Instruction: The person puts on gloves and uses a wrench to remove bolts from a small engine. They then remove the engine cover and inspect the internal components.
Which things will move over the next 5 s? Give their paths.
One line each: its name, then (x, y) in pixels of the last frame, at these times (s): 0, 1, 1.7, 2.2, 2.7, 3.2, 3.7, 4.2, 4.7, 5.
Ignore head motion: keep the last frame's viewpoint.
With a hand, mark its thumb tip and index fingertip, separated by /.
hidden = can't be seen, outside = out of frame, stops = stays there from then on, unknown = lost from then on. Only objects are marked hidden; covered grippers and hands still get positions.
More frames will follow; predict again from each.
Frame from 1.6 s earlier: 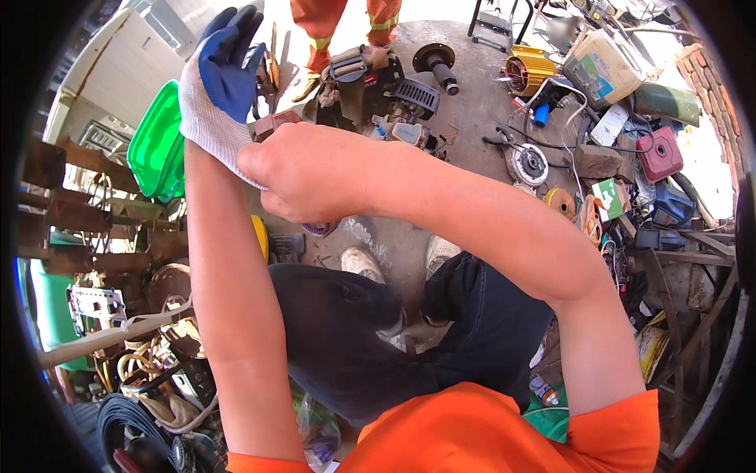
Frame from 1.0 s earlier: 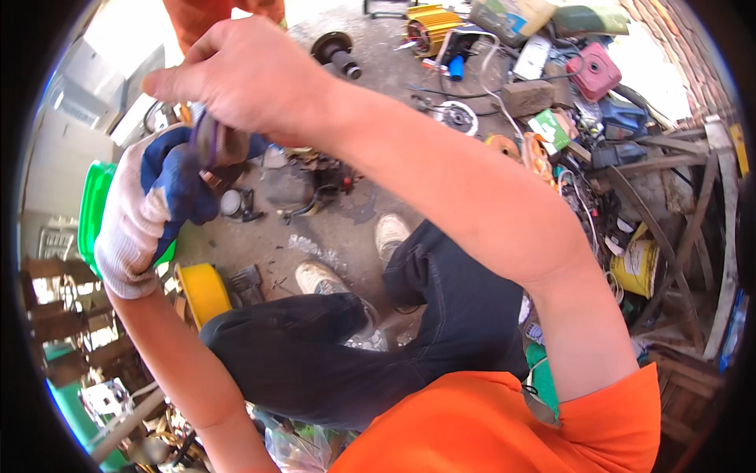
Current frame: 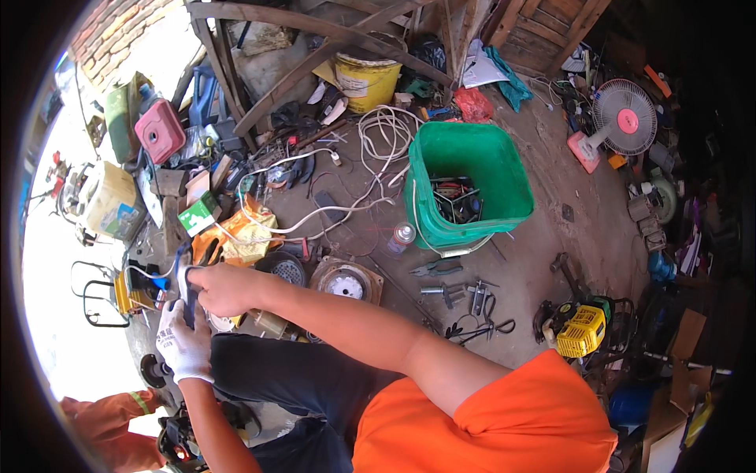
left hand: (193, 306)/(183, 301) (287, 294)/(283, 290) (340, 299)/(325, 297) (255, 317)/(249, 295) outside unknown
right hand: (209, 300)/(207, 299) (229, 208)/(232, 207) (277, 177)/(263, 191) (447, 110)/(437, 108) (440, 175)/(446, 171) (451, 174)/(453, 169) (446, 160)/(444, 166) (447, 153)/(447, 157) (455, 83)/(465, 80) (172, 280)/(158, 263)

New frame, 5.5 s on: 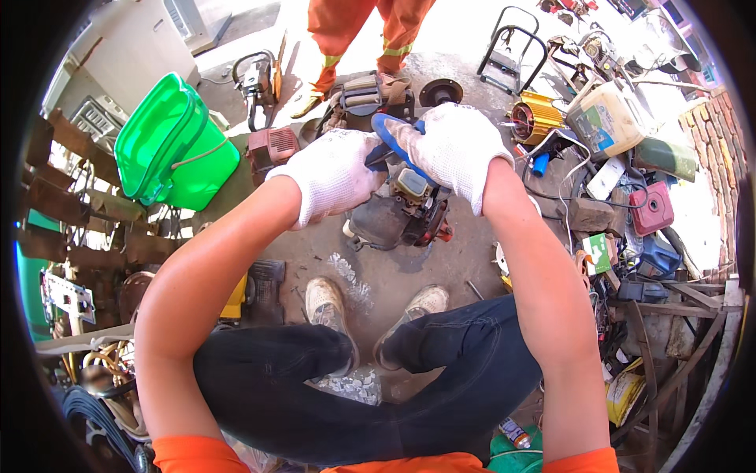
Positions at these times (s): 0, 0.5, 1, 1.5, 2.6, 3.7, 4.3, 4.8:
metal T-handle socket wrench: (558, 250) (366, 142) (377, 161) (364, 173) (371, 205) (371, 205) (373, 188) (372, 198)
left hand: (381, 179)/(378, 162) (340, 162)/(349, 154) (363, 172)/(377, 152) (346, 204)/(343, 168) (280, 147)/(290, 156) (342, 225)/(349, 178) (344, 201)/(372, 181) (375, 208)/(357, 176)
right hand: (395, 130)/(431, 142) (442, 126)/(455, 131) (427, 168)/(436, 155) (388, 236)/(397, 160) (392, 246)/(383, 172) (400, 216)/(383, 165) (428, 183)/(405, 164) (446, 122)/(437, 120)

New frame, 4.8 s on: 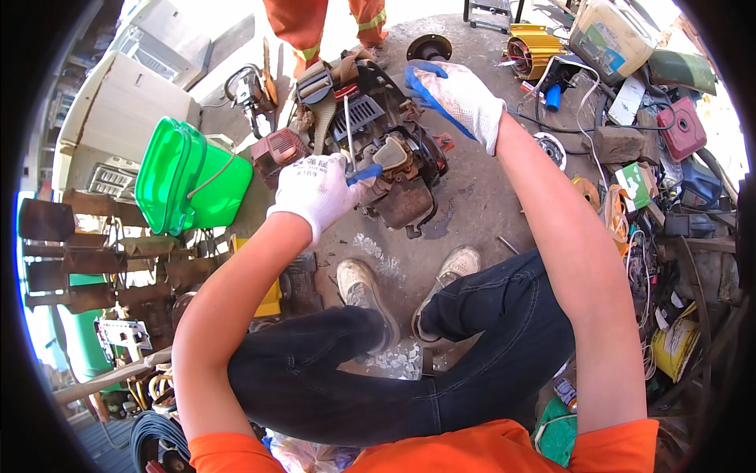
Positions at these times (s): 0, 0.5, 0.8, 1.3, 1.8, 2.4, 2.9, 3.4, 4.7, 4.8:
left hand: (359, 186)/(337, 161) (350, 184)/(327, 175) (340, 194)/(342, 166) (341, 197)/(337, 172) (334, 196)/(339, 170) (330, 199)/(336, 163) (337, 209)/(352, 168) (344, 206)/(352, 166) (338, 200)/(344, 164) (344, 210)/(362, 162)
right hand: (405, 81)/(402, 81) (395, 118)/(398, 108) (397, 115)/(400, 102) (424, 96)/(427, 82) (423, 108)/(429, 93) (422, 114)/(431, 97) (427, 117)/(435, 104) (432, 117)/(440, 108) stops

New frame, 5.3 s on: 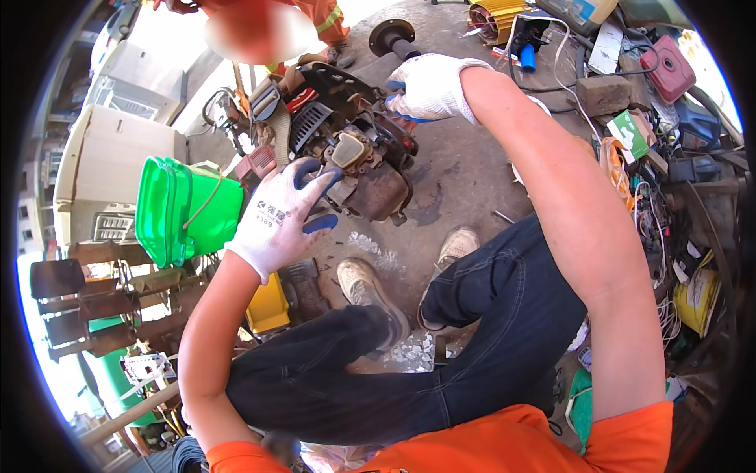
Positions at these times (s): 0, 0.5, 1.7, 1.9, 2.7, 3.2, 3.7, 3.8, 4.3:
metal T-handle socket wrench: (326, 177) (320, 181) (315, 176) (304, 174) (310, 160) (318, 155) (305, 212) (315, 227) (325, 238)
left hand: (317, 223)/(332, 172) (318, 211)/(329, 174) (299, 179)/(286, 183) (281, 171)/(289, 179) (298, 169)/(305, 160) (312, 175)/(327, 152) (305, 228)/(296, 208) (312, 245)/(307, 218) (328, 248)/(318, 232)
right hand: (395, 105)/(404, 91) (389, 108)/(397, 86) (396, 107)/(401, 89) (392, 111)/(398, 95) (386, 119)/(383, 103) (387, 119)/(387, 103) (360, 86)/(376, 53) (345, 107)/(358, 75) (345, 148)/(308, 115)

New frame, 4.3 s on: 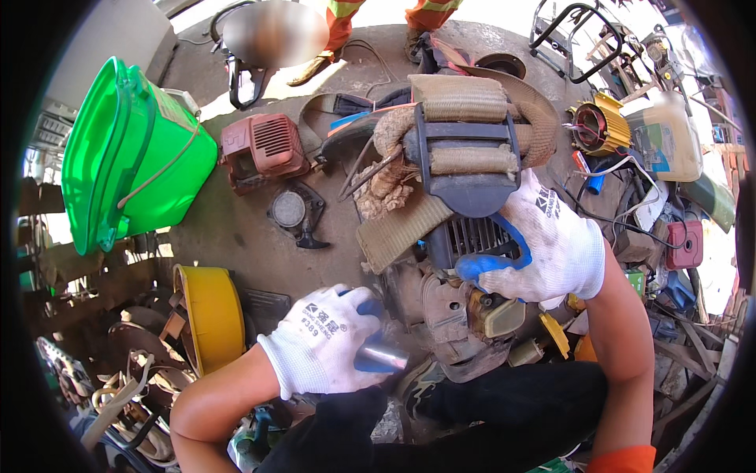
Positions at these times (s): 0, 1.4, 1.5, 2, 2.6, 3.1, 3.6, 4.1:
metal T-handle socket wrench: (378, 355) (350, 235) (352, 236) (291, 257) (298, 302) (301, 331) (297, 305) (321, 336)
blue spark plug: hidden hidden hidden (317, 252) (299, 319) (300, 382) (294, 348) (222, 284)
left hand: (382, 373)/(365, 339) (389, 204)/(392, 192) (381, 211)/(381, 194) (318, 268)/(321, 234) (323, 316)/(319, 281) (350, 368)/(355, 309) (323, 306)/(342, 275) (323, 305)/(348, 298)
right hand: (486, 273)/(465, 185) (510, 201)/(491, 168) (489, 226)/(485, 166) (498, 213)/(484, 159) (517, 338)/(512, 263) (398, 352)/(384, 302) (390, 358)/(383, 299) (413, 368)/(387, 304)

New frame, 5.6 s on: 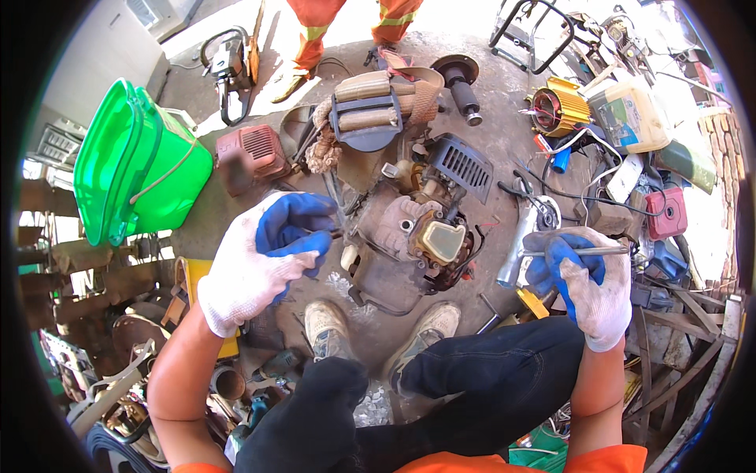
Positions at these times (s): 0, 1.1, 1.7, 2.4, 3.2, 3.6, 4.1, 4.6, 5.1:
left hand: (317, 258)/(327, 206) (394, 216)/(396, 206) (371, 237)/(398, 210) (380, 225)/(383, 207) (389, 228)/(395, 208) (376, 225)/(388, 200) (375, 219)/(372, 199) (374, 230)/(398, 206) (370, 220)/(374, 198)
right hand: (559, 254)/(553, 240) (555, 246)/(548, 225) (477, 250)/(468, 211) (449, 249)/(443, 221) (452, 250)/(448, 226) (447, 250)/(445, 228) (449, 250)/(444, 237) (453, 252)/(446, 237) (455, 254)/(446, 237)

